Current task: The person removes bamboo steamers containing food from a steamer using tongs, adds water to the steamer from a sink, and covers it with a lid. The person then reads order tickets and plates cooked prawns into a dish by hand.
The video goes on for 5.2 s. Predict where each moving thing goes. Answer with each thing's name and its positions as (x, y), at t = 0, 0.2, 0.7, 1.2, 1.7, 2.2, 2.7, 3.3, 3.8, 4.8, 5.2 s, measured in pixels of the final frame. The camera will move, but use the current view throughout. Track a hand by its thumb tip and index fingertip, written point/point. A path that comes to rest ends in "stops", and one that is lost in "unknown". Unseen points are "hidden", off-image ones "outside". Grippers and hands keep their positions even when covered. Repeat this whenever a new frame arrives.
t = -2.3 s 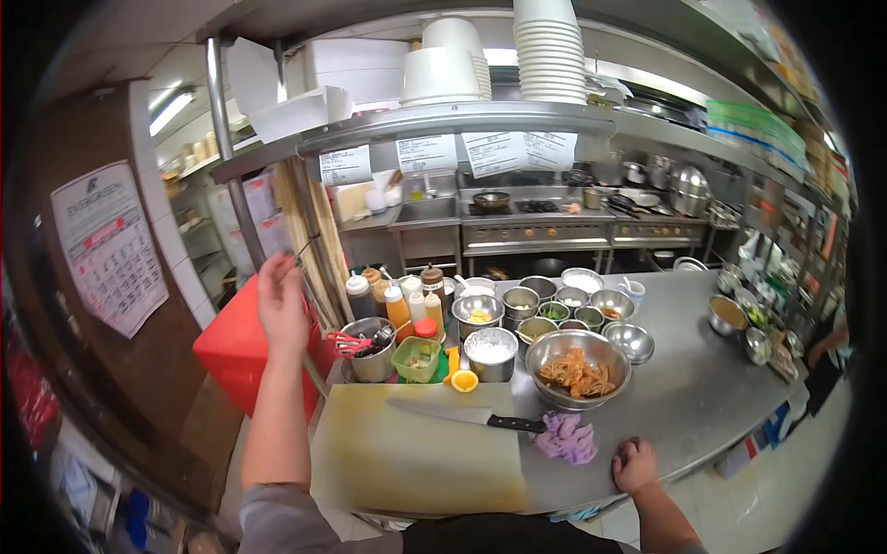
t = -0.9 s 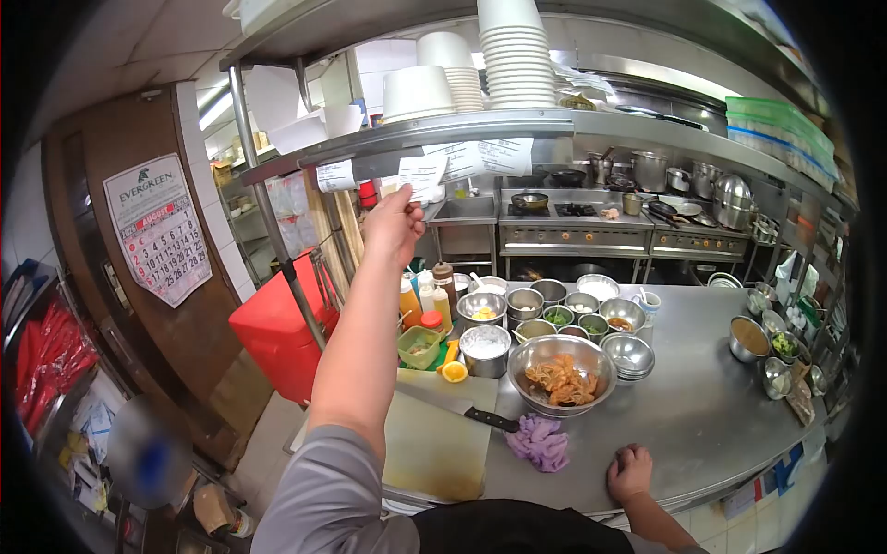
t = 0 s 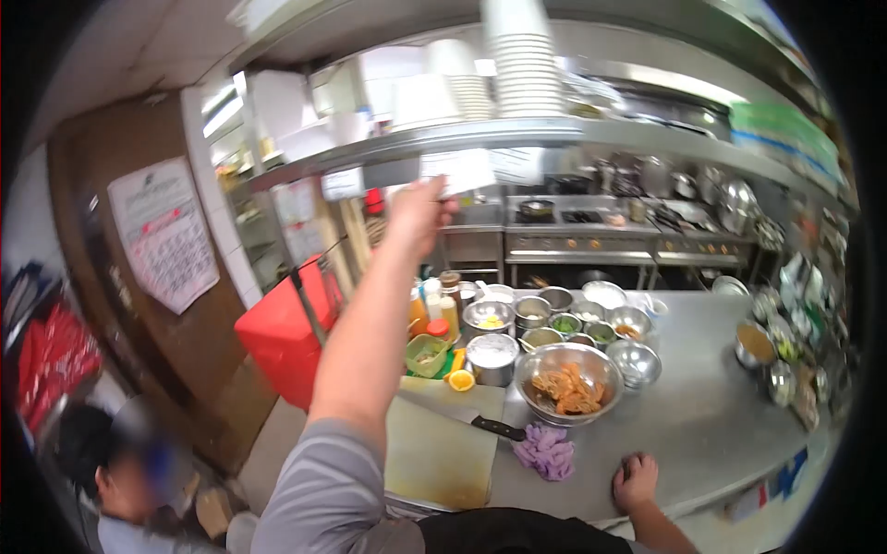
white paper order ticket: (457, 170) (475, 181) (516, 167) (514, 165) (514, 165) (514, 165) hidden hidden hidden hidden hidden
left hand: (443, 176)/(446, 183) (472, 194)/(477, 200) (502, 179)/(507, 190) (504, 395)/(507, 400) outside outside outside outside outside outside outside
right hand: (622, 471)/(627, 461) (621, 472)/(626, 463) (619, 474)/(623, 464) (621, 474)/(624, 463) (617, 490)/(619, 478) (615, 551)/(612, 546) outside outside (699, 489)/(701, 481) (666, 451)/(668, 442) (680, 502)/(680, 495)

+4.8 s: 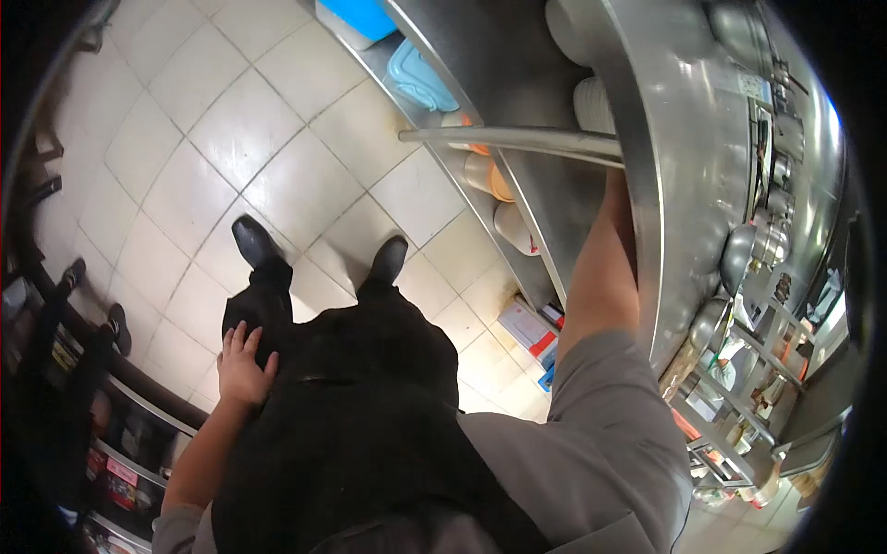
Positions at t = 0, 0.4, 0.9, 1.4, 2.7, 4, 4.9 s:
white square dish: hidden (571, 196) (683, 259) (720, 24) stops
left hand: (272, 359)/(255, 330) (237, 347)/(215, 313) (147, 221)/(129, 179) unknown
right hand: (621, 148)/(631, 145) (586, 220)/(597, 212) (729, 469)/(738, 453) (798, 87)/(793, 79) unknown

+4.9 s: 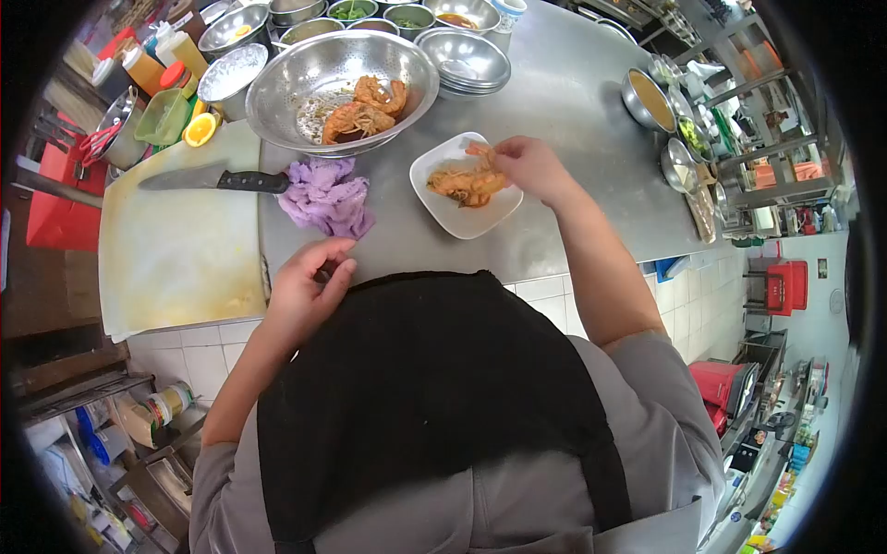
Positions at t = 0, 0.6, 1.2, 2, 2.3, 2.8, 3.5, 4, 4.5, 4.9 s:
cooked prawn: (468, 177) (460, 179) (466, 196) stops
cooked prawn: (355, 122) (355, 122) (338, 122) (487, 129) (474, 131) (487, 153) (479, 166) (466, 161) (473, 165) (471, 167)
cooked prawn: (381, 96) (381, 96) (381, 96) (381, 96) (381, 96) (381, 96) (374, 99) (481, 70) (482, 135) (470, 147)
left hand: (349, 269)/(349, 247) (338, 275)/(336, 256) (322, 273)/(320, 256) (369, 247)/(372, 229) (478, 134)/(476, 157) (468, 152)/(485, 136) (457, 187)/(471, 147) (440, 186)/(437, 141) (445, 197)/(440, 162) (452, 201)/(443, 154)
right hand: (493, 157)/(493, 156) (499, 183)/(485, 170) (363, 126)/(372, 105) (505, 125)/(505, 94) (493, 171)/(485, 156) (559, 192)/(572, 166) (393, 100)/(396, 88) (519, 66)/(515, 59) (513, 126)/(507, 124) (498, 136)/(491, 134)

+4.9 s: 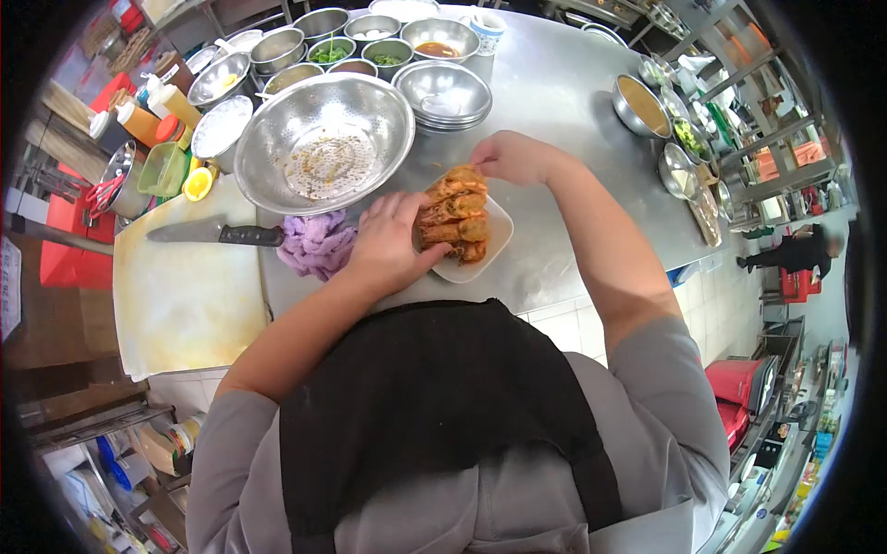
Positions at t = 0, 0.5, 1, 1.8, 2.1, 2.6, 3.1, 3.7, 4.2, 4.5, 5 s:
cooked prawn: (456, 209) (458, 223) (457, 227) (453, 228) (453, 228) (453, 228) (453, 228) (453, 228) hidden hidden hidden
cooked prawn: (457, 184) (460, 201) (460, 206) (454, 212) (454, 212) (454, 212) (454, 212) (454, 212) hidden hidden hidden
large steel colander bowl: (324, 144) (324, 144) (324, 144) (324, 141) (328, 108) (286, 86) (329, 88) (337, 139) stops
purple cloth: (316, 244) (316, 244) (316, 244) (316, 244) (316, 244) (316, 244) (316, 244) (303, 257) (319, 268) stops
left hand: (438, 247)/(425, 200) (447, 269)/(439, 193) (440, 272)/(447, 199) (428, 287)/(427, 229) (352, 293)/(330, 245) (318, 292)/(298, 261) (302, 281)/(300, 277) (303, 303)/(295, 298) (396, 377)/(383, 345) (565, 410)/(586, 379) (548, 350)/(543, 345)
right hand: (482, 173)/(476, 170) (479, 188)/(465, 181) (483, 205)/(471, 201) (409, 145)/(421, 154) (387, 92)/(385, 95) (363, 124)/(369, 123) (386, 91)/(390, 104) (324, 287)/(322, 266) (495, 412)/(503, 397) (546, 473)/(552, 475) (558, 491)/(553, 494)

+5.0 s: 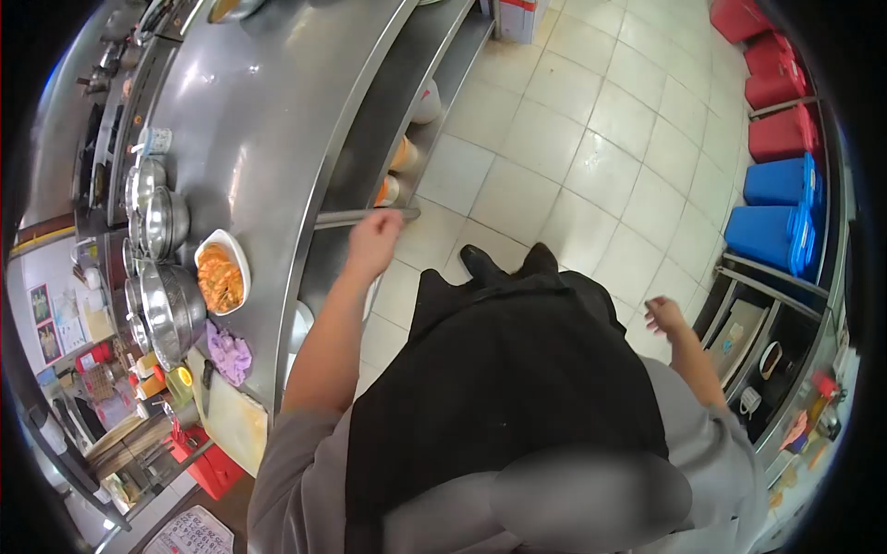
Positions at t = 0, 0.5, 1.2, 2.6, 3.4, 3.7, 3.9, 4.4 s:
white square dish: (223, 273) (223, 273) (223, 273) (249, 191) (267, 42) stops
clear plastic tub of yellow topping: (405, 155) (405, 155) (431, 182) (237, 350) (240, 156) (134, 198) (179, 167) (140, 183)
round orange lid: (396, 151) (396, 151) (423, 179) (230, 386) (226, 214) (125, 263) (170, 223) (150, 247)
left hand: (395, 219)/(397, 216) (398, 164)/(404, 170) (421, 198)/(426, 200) (227, 418)/(227, 408) (209, 230)/(216, 215) (123, 228)/(124, 199) (170, 222)/(182, 207) (120, 251)/(117, 229)
right hand: (646, 302)/(647, 307) (642, 366)/(643, 370) (641, 334)/(641, 339) (256, 175)/(264, 171) (218, 106)/(226, 129) (143, 209)/(65, 195) (122, 138)/(151, 132) (152, 151)/(130, 123)

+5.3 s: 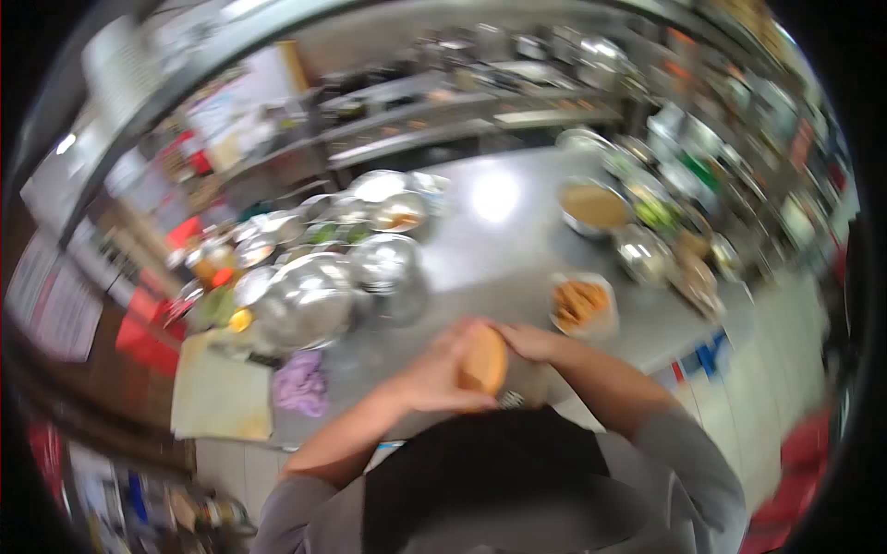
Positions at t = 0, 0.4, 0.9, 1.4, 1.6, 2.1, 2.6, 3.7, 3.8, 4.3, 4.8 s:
clear plastic tub of yellow topping: (510, 377) (487, 381) (495, 374) (506, 374) (514, 377) (510, 368) (506, 359) stops
round orange lid: (482, 364) (458, 372) (456, 375) (483, 356) (492, 361) (499, 364) (390, 315) (400, 326) stops
left hand: (488, 399)/(484, 321) (479, 356)/(449, 327) (451, 337)/(447, 341) (450, 333)/(437, 350) (460, 333)/(448, 343) (470, 333)/(453, 340) (337, 310)/(346, 317) (352, 318)/(357, 329) stops
right hand: (489, 324)/(485, 336) (485, 326)/(482, 340) (476, 321)/(462, 325) (506, 322)/(490, 324) (504, 328)/(489, 329) (518, 335)/(503, 338) (527, 317)/(522, 312) (576, 301)/(580, 290) (577, 305)/(582, 297) (568, 316)/(573, 307) (585, 289)/(587, 286)

